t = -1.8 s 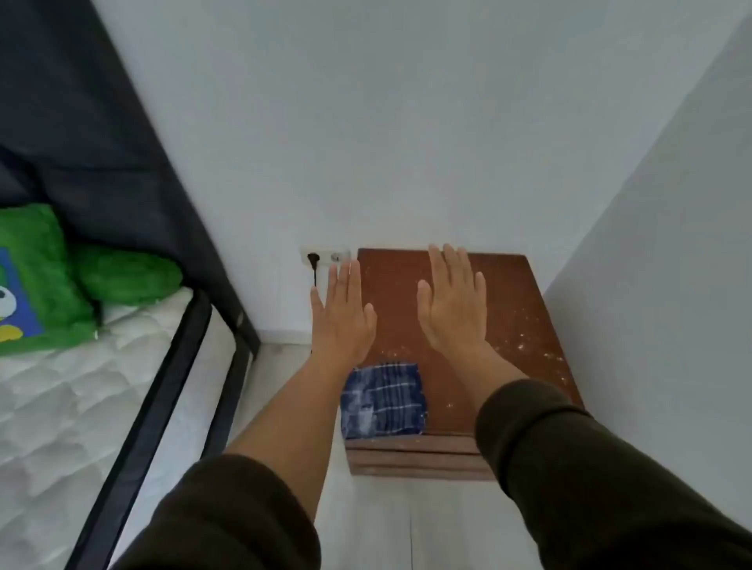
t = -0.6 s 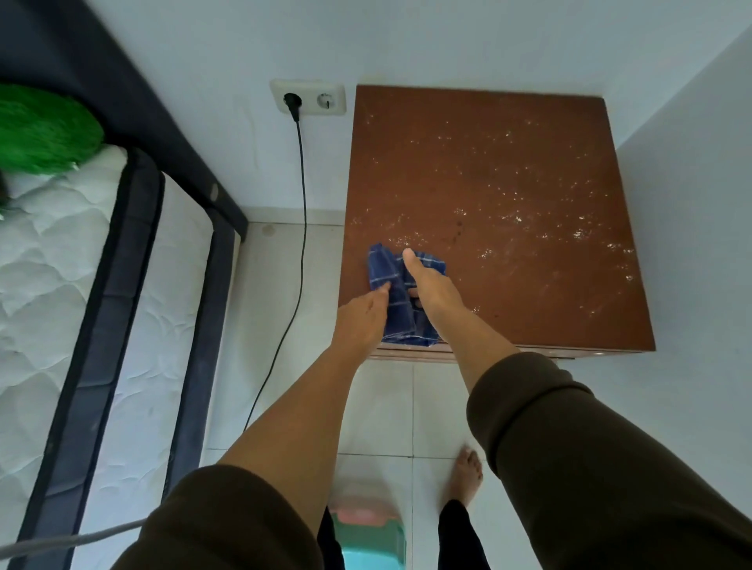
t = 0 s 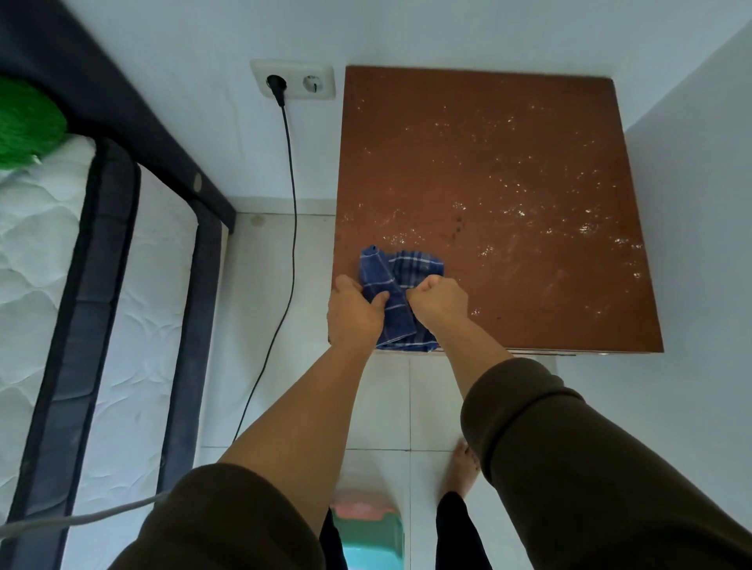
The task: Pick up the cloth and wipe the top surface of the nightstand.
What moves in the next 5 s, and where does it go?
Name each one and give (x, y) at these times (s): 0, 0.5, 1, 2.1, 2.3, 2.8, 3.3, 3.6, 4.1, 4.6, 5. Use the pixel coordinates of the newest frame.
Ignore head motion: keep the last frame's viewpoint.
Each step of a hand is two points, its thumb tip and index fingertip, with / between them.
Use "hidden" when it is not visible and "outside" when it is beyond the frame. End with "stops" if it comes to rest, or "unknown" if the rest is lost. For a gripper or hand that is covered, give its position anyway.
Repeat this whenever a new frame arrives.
blue checked cloth: (398, 299) (387, 244) (363, 65) (354, 58) (356, 73) (354, 170) (395, 94) (410, 63) (407, 82) (408, 180) (464, 89)
left hand: (382, 291)/(360, 289) (388, 228)/(385, 220) (369, 48)/(387, 69) (355, 181)/(330, 130) (358, 181)/(330, 132) (330, 198)/(322, 181) (357, 160)/(350, 133) (365, 152)/(369, 111) (358, 144)/(374, 113) (361, 168)/(371, 132) (414, 157)/(410, 118)
right hand: (416, 287)/(418, 295) (427, 235)/(432, 237) (379, 137)/(372, 48) (370, 59)/(366, 58) (368, 72)/(364, 71) (364, 167)/(353, 158) (412, 90)/(401, 83) (430, 62)/(428, 57) (421, 81)/(414, 77) (421, 175)/(410, 163) (481, 86)/(471, 72)

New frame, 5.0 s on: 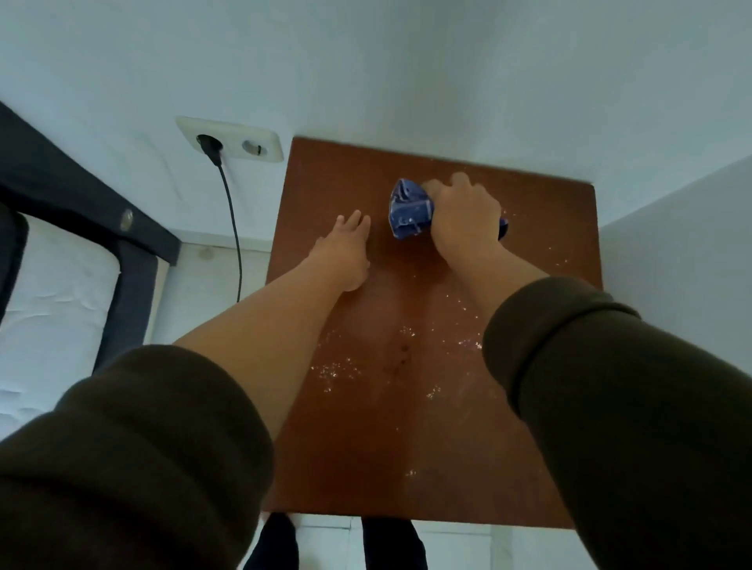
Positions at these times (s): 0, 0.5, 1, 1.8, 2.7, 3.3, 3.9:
blue checked cloth: (419, 210) (413, 169) (412, 229) (474, 225) (466, 215) (471, 316) (508, 185)
left hand: (362, 261)/(363, 211) (355, 256)/(373, 203) (359, 259)/(372, 203) (418, 262)/(412, 204) (422, 261)/(422, 193) (422, 277)/(416, 221) (459, 272)/(468, 203)
right hand: (444, 200)/(435, 177) (436, 154)/(434, 147) (429, 212)/(418, 199) (498, 212)/(489, 192) (483, 199)/(470, 189) (482, 297)/(470, 277) (532, 172)/(526, 164)

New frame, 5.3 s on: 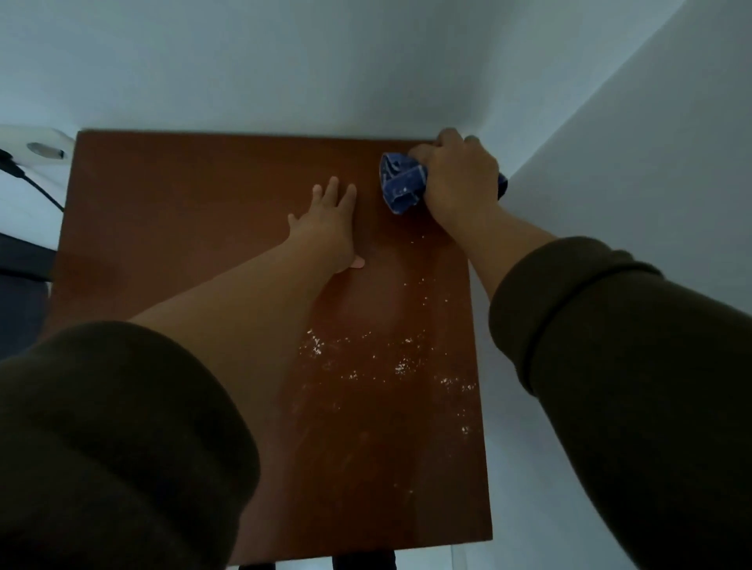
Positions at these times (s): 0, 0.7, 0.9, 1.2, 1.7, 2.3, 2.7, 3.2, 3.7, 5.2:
blue checked cloth: (412, 182) (409, 194) (406, 268) (406, 329) (285, 269) (70, 353) (63, 382) (38, 546) outside outside
left hand: (358, 263)/(349, 181) (358, 265)/(350, 183) (359, 265)/(352, 185) (350, 266)/(345, 213) (176, 267)/(189, 225) (16, 319)/(72, 268) (29, 329)/(65, 270) (50, 439)/(65, 367) (61, 469)/(79, 396) (84, 436)/(98, 376)
right hand: (430, 157)/(418, 142) (423, 173)/(412, 162) (417, 245)/(406, 226) (419, 311)/(407, 286) (297, 245)/(285, 229) (71, 327)/(76, 303) (60, 365)/(70, 343) (34, 532)/(42, 493) outside/(71, 533) outside

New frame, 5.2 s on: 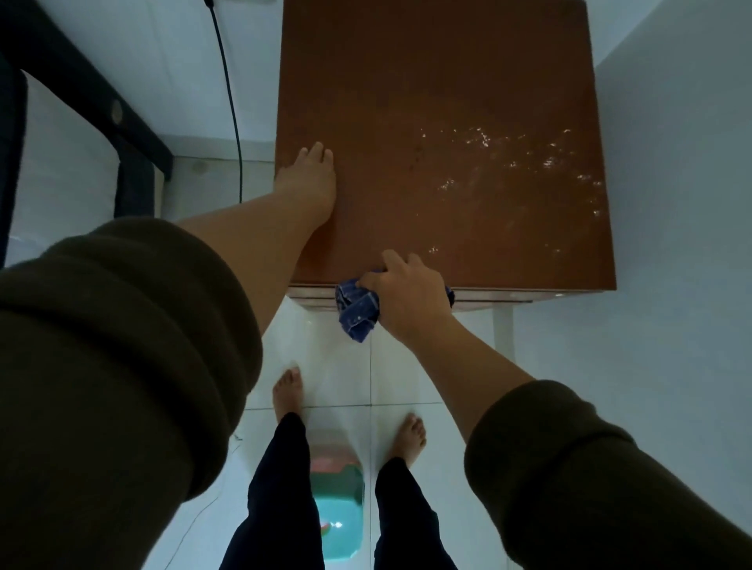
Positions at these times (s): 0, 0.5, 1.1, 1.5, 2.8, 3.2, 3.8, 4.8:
blue checked cloth: (365, 307) (422, 188) (420, 112) (420, 177) (485, 142) (478, 118) (480, 264) (534, 126)
left hand: (314, 185)/(323, 141) (374, 191)/(371, 125) (373, 196)/(372, 122) (372, 196)/(374, 121) (432, 202)/(434, 122) (431, 203)/(434, 127) (431, 203)/(435, 131) (481, 209)/(490, 129)
right hand: (371, 294)/(359, 271) (433, 170)/(424, 154) (443, 93)/(426, 81) (435, 155)/(419, 142) (509, 119)/(499, 103) (504, 98)/(487, 87) (490, 254)/(482, 234) (560, 103)/(545, 93)

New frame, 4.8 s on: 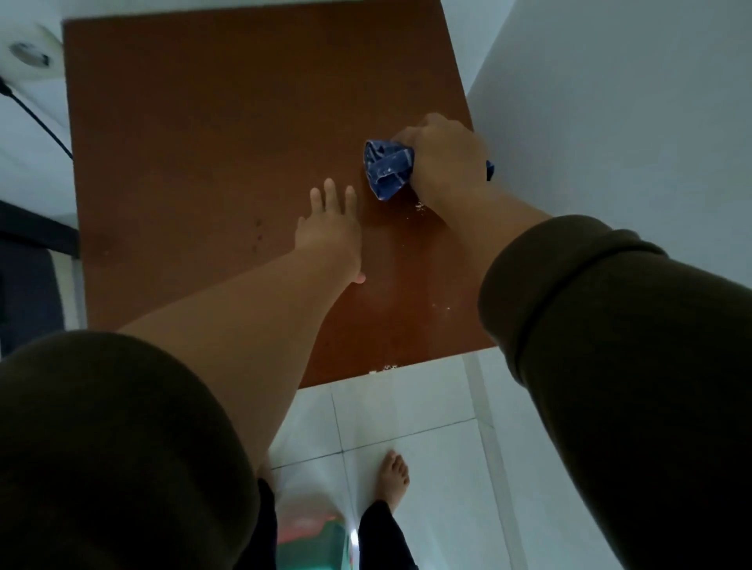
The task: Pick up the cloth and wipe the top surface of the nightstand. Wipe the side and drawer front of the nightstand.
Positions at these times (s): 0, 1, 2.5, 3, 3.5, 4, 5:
blue checked cloth: (396, 168) (384, 392) (437, 154) (470, 325) (465, 416) (531, 386) (493, 371)
left hand: (356, 275)/(346, 180) (352, 283)/(345, 217) (403, 277)/(385, 184) (407, 274)/(385, 187) (386, 326)/(378, 243) (457, 306)/(476, 257) (425, 346)/(429, 299)
right hand: (414, 139)/(399, 126) (392, 385)/(377, 349) (461, 132)/(438, 122) (485, 302)/(469, 289) (488, 412)/(460, 406) (536, 398)/(533, 378) (501, 370)/(513, 351)

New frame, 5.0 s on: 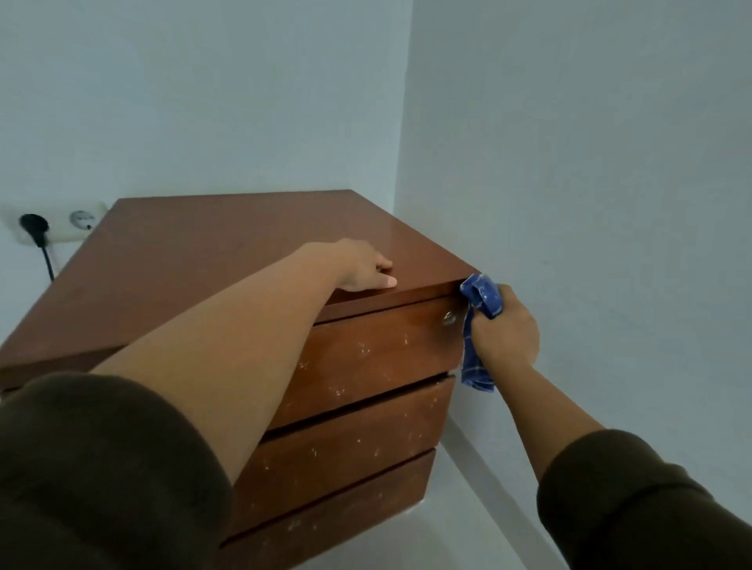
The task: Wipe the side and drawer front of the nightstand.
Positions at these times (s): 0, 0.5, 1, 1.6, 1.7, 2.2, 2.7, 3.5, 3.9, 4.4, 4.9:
blue checked cloth: (478, 327) (363, 356) (148, 404) (117, 434) (149, 417) (170, 407) (166, 390) (174, 394) (183, 407) (70, 379) (115, 388)
wooden drawer with lock: (329, 367) (329, 367) (329, 367) (329, 367) (329, 367) (329, 367) (329, 367) (317, 366) (327, 372) (307, 378) (316, 378)
left hand: (395, 278)/(388, 259) (236, 305)/(251, 290) outside/(40, 334) (1, 374)/(13, 369) (13, 364)/(18, 380) (13, 352)/(28, 382) (5, 353)/(20, 388) (6, 354)/(21, 381) outside/(29, 382) outside/(18, 395) (10, 390)/(52, 375)
right hand: (481, 312)/(481, 293) (361, 335)/(363, 321) (141, 380)/(153, 355) (79, 426)/(98, 381) (121, 406)/(141, 359) (186, 393)/(160, 327) (173, 381)/(162, 316) (165, 370)/(162, 334) (178, 393)/(174, 365) (77, 346)/(86, 357) (130, 372)/(118, 359)

